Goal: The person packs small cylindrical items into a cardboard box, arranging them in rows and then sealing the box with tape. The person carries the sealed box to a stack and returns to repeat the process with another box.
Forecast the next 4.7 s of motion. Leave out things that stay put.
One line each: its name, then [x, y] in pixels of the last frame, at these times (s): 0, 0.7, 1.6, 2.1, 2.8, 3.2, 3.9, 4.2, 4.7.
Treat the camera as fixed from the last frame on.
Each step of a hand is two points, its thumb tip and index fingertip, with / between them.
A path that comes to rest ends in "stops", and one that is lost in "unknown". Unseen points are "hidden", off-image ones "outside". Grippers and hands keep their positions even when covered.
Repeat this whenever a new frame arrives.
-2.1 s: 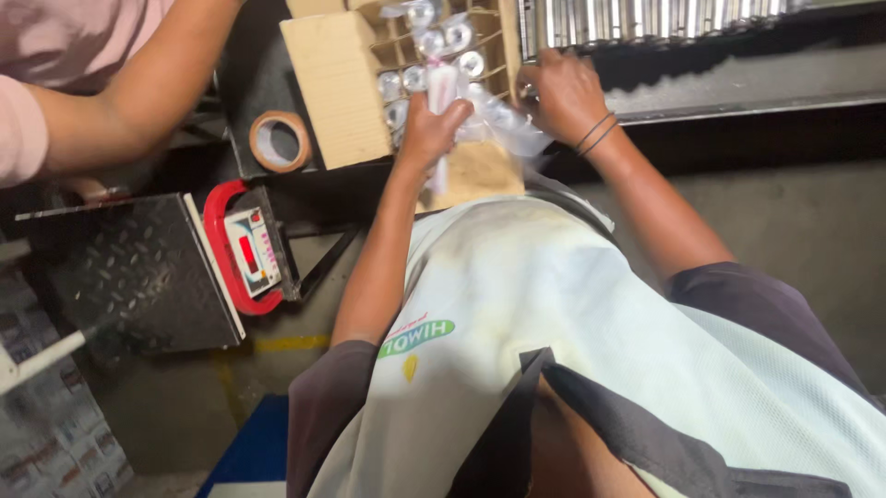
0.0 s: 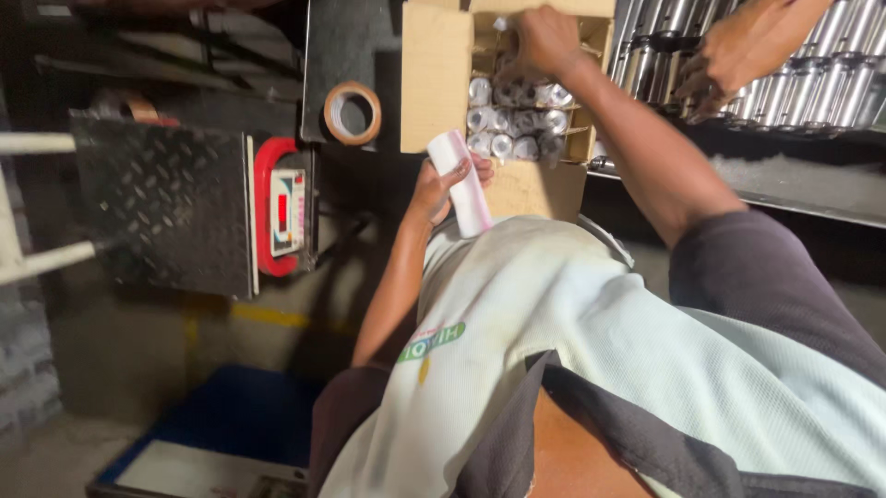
stack of plastic bags: [460, 183] [513, 145] [466, 148] [467, 183] [516, 147] [502, 121] [528, 154] [445, 171] [491, 165]
steel cylinder: hidden hidden hidden hidden hidden hidden [554, 134] [524, 89] hidden
clear plastic bag: hidden [546, 159] [509, 139] hidden hidden hidden hidden hidden hidden
clear plastic bag: hidden hidden hidden hidden [546, 164] [537, 129] [541, 139] [515, 87] hidden
left hand: [476, 143]/[482, 135] [544, 130]/[532, 116] [477, 85]/[483, 97] [479, 138]/[492, 129] [550, 126]/[530, 116] [523, 120]/[510, 116] [536, 137]/[543, 133] [457, 113]/[461, 122] [488, 113]/[494, 103]
right hand: [477, 82]/[505, 57] [569, 151]/[573, 104] [507, 112]/[497, 97] unknown

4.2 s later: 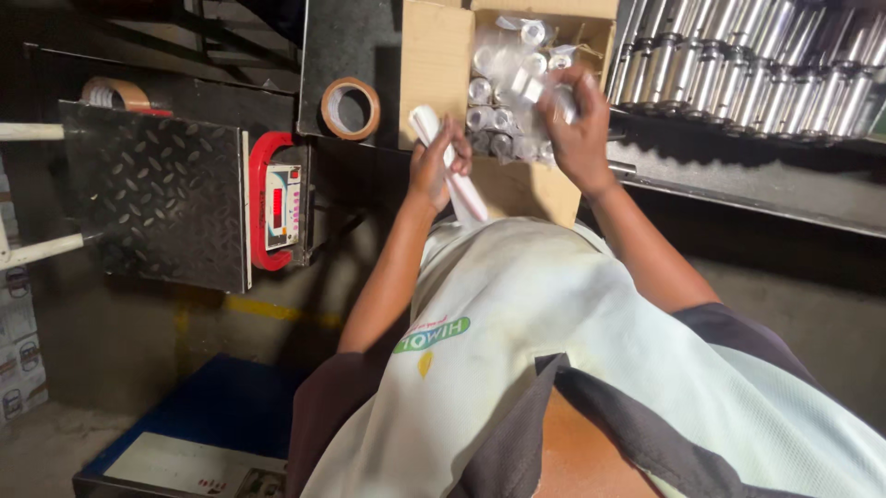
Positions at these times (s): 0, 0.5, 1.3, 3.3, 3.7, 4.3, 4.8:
stack of plastic bags: [447, 166] [493, 162] [496, 111] [510, 145] [485, 95] [472, 151] [488, 158]
steel cylinder: hidden hidden hidden hidden hidden [583, 46] [562, 41]
clear plastic bag: hidden hidden hidden [549, 146] [530, 96] [573, 39] [562, 41]
left hand: [460, 108]/[464, 118] [492, 109]/[497, 99] [517, 110]/[508, 106] [547, 118]/[544, 100] [511, 86]/[497, 87] [491, 78]/[491, 93] [525, 127]/[511, 104]
right hand: [525, 90]/[533, 61] [508, 127]/[518, 122] [654, 82]/[681, 89] [544, 137]/[556, 85] outside/[639, 19] [557, 38]/[577, 11] [545, 44]/[562, 30]

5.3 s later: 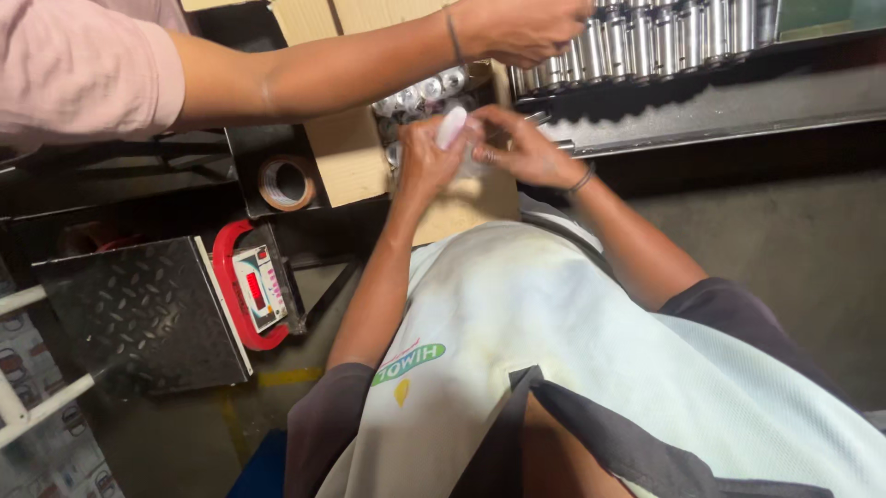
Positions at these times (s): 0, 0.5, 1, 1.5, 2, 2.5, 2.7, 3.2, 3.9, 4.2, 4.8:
stack of plastic bags: [450, 129] [421, 149] [453, 125] [506, 168] [432, 182] [427, 189] [451, 170] [425, 143] [462, 177] [417, 200] [462, 180]
steel cylinder: hidden [611, 98] [528, 142] [490, 143] [507, 137] [501, 139] hidden hidden hidden hidden hidden
clear plastic bag: [473, 147] [462, 147] [496, 119] [482, 135] [493, 145] [501, 139] hidden hidden hidden hidden hidden
clear plastic bag: hidden hidden hidden hidden hidden hidden hidden [449, 121] [474, 146] [478, 138] hidden
left hand: [473, 123]/[451, 116] [440, 143]/[430, 153] [470, 129]/[466, 137] [519, 168]/[515, 171] [442, 119]/[451, 139] [442, 156]/[441, 140] [432, 129]/[440, 110] [455, 140]/[442, 141] [477, 149]/[482, 139] [423, 148]/[428, 157] [448, 140]/[457, 119]
right hand: [473, 158]/[473, 122] [581, 96]/[601, 88] [539, 136]/[537, 139] [528, 152]/[514, 128] [493, 159]/[490, 134] [484, 176]/[490, 147] [463, 142]/[461, 131] [520, 125]/[523, 73] [504, 163]/[496, 138] [482, 147]/[480, 121] [467, 137]/[471, 124]

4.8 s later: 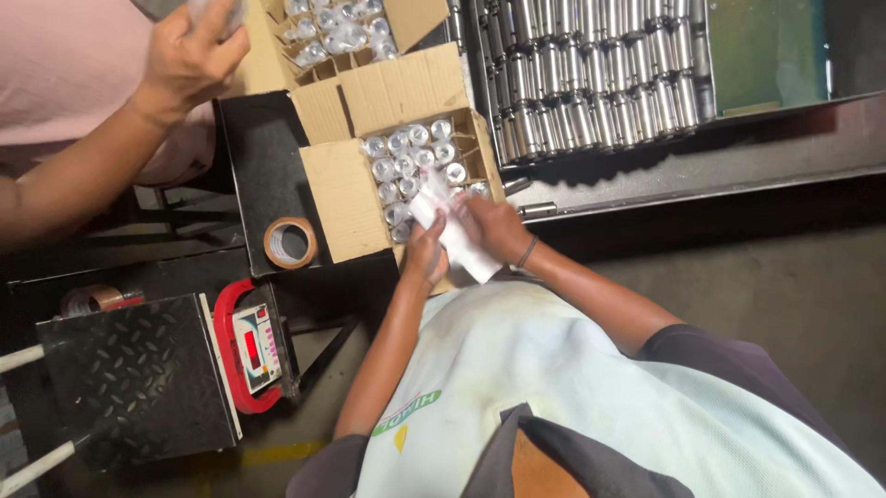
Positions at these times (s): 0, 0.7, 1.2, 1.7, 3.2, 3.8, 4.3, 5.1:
stack of plastic bags: [454, 235] [418, 202] [443, 200] [430, 241] [411, 261] [441, 228] [428, 204] [415, 251]
steel cylinder: hidden [580, 125] [549, 158] [480, 242] [460, 174] hidden hidden hidden
clear plastic bag: hidden [461, 204] [473, 186] [475, 238] [460, 174] hidden hidden hidden
clear plastic bag: hidden hidden hidden hidden hidden [467, 225] [431, 177] [466, 231]
left hand: [441, 200]/[449, 183] [437, 197]/[428, 206] [458, 193]/[449, 197] [442, 195]/[451, 206] [422, 218]/[407, 205] [463, 198]/[460, 197] [444, 196]/[435, 205] [421, 201]/[428, 207]
right hand: [458, 198]/[461, 187] [568, 133]/[592, 124] [535, 171]/[543, 163] [480, 221]/[473, 210] [446, 189]/[440, 168] [453, 211]/[457, 172] [511, 146]/[511, 129] [462, 213]/[453, 205]

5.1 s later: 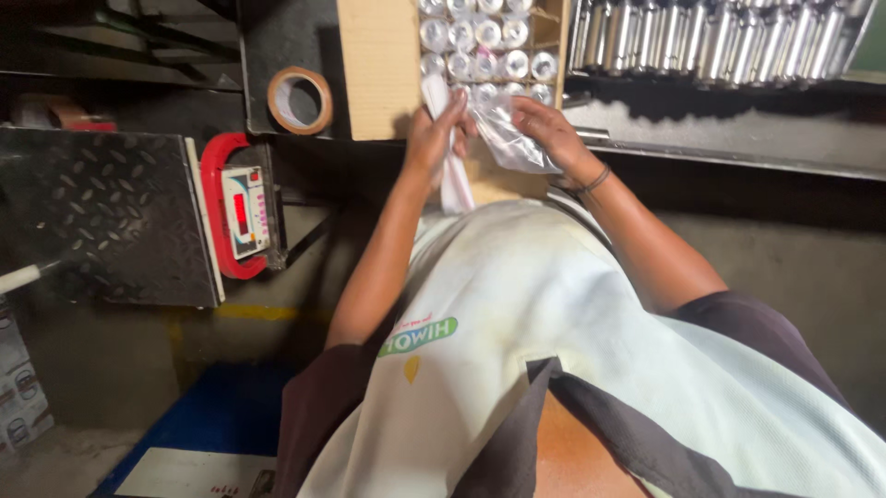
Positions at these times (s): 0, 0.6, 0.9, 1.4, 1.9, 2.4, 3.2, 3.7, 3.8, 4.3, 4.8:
cardboard box with dividers: [485, 66] [485, 66] [485, 66] [485, 66] [485, 66] [485, 66] [485, 66] [485, 66] [489, 58] [446, 115] [449, 117]
stack of plastic bags: [447, 145] [434, 167] [436, 167] [489, 138] [450, 100] [483, 89] [403, 172] [403, 180] [418, 146] [356, 94] [360, 122]
steel cylinder: [515, 141] [548, 43] [547, 42] hidden hidden hidden hidden hidden hidden hidden hidden
steel cylinder: hidden hidden hidden hidden hidden [548, 101] outside [553, 3] [553, 3] [553, 3] hidden
clear plastic bag: [509, 136] [548, 43] [551, 45] hidden hidden hidden hidden hidden hidden hidden hidden
clear plastic bag: hidden hidden hidden hidden [485, 101] [525, 57] outside [553, 3] [553, 3] [553, 3] hidden
left hand: [470, 86]/[475, 96] [436, 103]/[443, 121] [448, 108]/[446, 119] [490, 84]/[502, 65] [480, 99]/[466, 95] [510, 81]/[502, 70] [427, 132]/[432, 139] [433, 167]/[424, 148] [443, 141]/[443, 125] [406, 123]/[345, 77] [420, 95]/[421, 53]
right hand: [510, 114]/[502, 100] [528, 52]/[538, 30] [509, 44]/[511, 31] [507, 88]/[512, 81] [555, 86]/[575, 38] [593, 95]/[561, 98] [528, 9]/outside [506, 165]/[515, 138] [572, 130]/[536, 129] [488, 137]/[548, 75] [426, 177]/[457, 122]

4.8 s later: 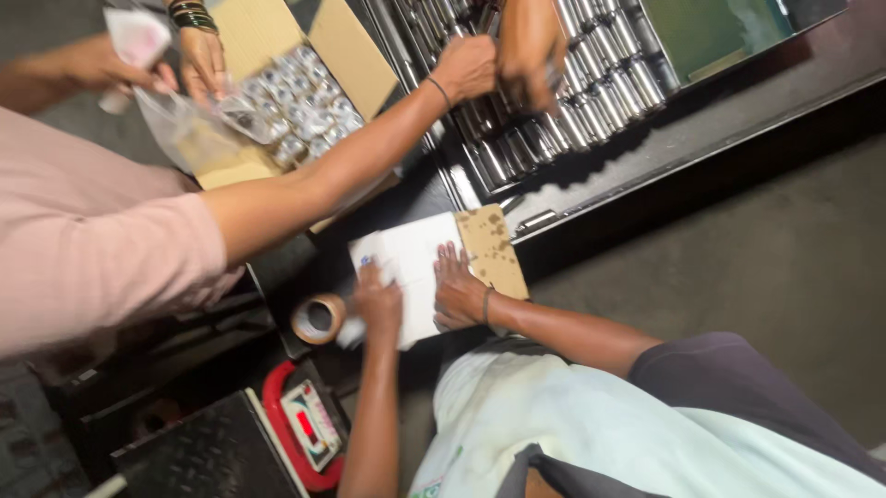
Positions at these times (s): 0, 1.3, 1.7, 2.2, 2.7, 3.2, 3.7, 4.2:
cardboard box with dividers: [422, 277] [418, 274] [418, 274] [421, 271] [426, 269] [408, 266] stops
brown tape roll: [318, 318] [409, 219] [417, 255] [422, 269] [427, 266] [441, 296] [454, 322] [323, 297]
stack of plastic bags: [363, 315] [413, 304] [392, 316] [391, 332] [421, 320] [415, 354] [411, 384] [423, 336]
left hand: [397, 271]/[381, 249] [437, 273]/[416, 251] [428, 277]/[415, 251] [453, 273]/[391, 277] [464, 309]/[432, 311] [450, 291]/[434, 298] [414, 344]/[417, 341] [391, 293]/[403, 294]
right hand: [437, 322]/[438, 270] [388, 248]/[382, 228] [409, 270]/[403, 253] [367, 215]/[373, 206] [351, 253]/[384, 234] [409, 320]/[401, 309] [417, 340]/[426, 327] [365, 270]/[346, 255]

